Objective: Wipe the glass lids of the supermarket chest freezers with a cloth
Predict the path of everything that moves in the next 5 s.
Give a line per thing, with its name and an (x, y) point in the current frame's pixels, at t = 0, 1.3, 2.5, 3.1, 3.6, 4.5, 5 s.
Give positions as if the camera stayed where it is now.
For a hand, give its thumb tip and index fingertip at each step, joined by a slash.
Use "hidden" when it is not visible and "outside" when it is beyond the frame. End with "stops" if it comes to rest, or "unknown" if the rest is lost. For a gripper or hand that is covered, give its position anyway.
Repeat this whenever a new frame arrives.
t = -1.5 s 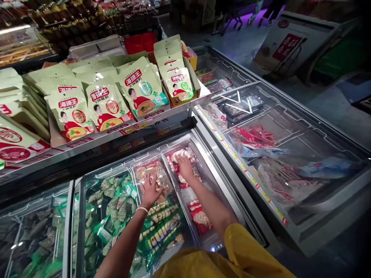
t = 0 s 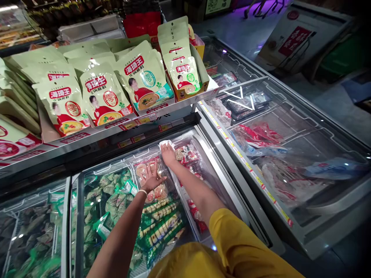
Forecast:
white cloth: (166, 146) (184, 186) (196, 218) (228, 215) (222, 225) (243, 241) (217, 253)
left hand: (165, 176)/(155, 163) (165, 182)/(155, 163) (186, 229)/(178, 199) (188, 237)/(180, 206) (190, 238)/(180, 207) (190, 237)/(180, 206) (188, 235)/(180, 206)
right hand: (166, 151)/(163, 144) (189, 192)/(182, 179) (201, 231)/(194, 214) (222, 230)/(222, 211) (218, 242)/(217, 222) (229, 240)/(237, 228) (212, 263)/(213, 244)

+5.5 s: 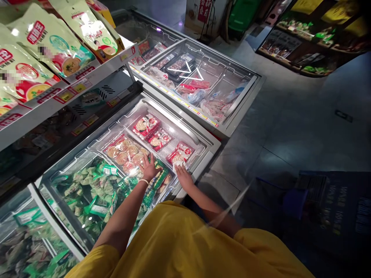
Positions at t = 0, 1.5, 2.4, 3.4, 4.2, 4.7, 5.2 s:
white cloth: (179, 166) (168, 128) (148, 114) (211, 114) (208, 108) (205, 106) (210, 93)
left hand: (163, 167)/(151, 154) (155, 142)/(141, 133) unknown
right hand: (181, 174)/(175, 165) (170, 136)/(164, 128) (151, 121)/(144, 114) (214, 120)/(207, 115) (212, 111)/(205, 108) (210, 107)/(202, 106) (214, 98)/(206, 97)

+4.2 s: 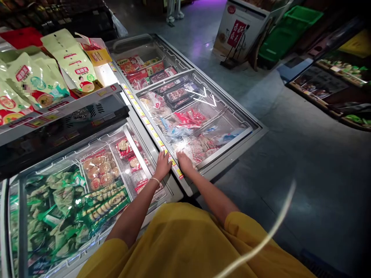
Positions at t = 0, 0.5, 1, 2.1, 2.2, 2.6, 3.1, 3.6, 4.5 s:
white cloth: (180, 153) (178, 150) (190, 136) (178, 154) (185, 147) (180, 154) (187, 153) (190, 164) (185, 150)
left hand: (170, 162)/(169, 153) (170, 151)/(168, 143) (168, 152)/(170, 146) (168, 153)/(169, 145) (167, 154)/(170, 146) (169, 154)/(171, 146) (173, 153)/(174, 145) stops
right hand: (183, 158)/(178, 151) (183, 152)/(176, 148) (191, 143)/(184, 139) (183, 157)/(176, 153) (188, 151)/(182, 147) (184, 158)/(177, 153) (187, 159)/(183, 152) (188, 171)/(182, 165) (193, 150)/(185, 149)

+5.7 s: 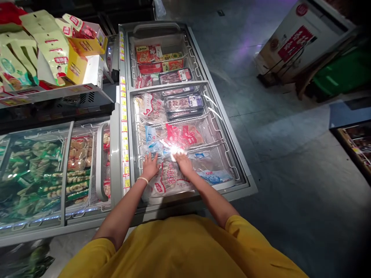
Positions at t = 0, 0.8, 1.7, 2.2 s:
white cloth: (177, 155) (169, 159) (186, 139) (187, 137)
left hand: (160, 164)/(157, 153) (153, 159)/(146, 150) (172, 157)/(169, 146) (173, 157)/(170, 145)
right hand: (179, 161)/(173, 155) (173, 164)/(164, 160) (186, 145)/(181, 140) (190, 139)/(185, 134)

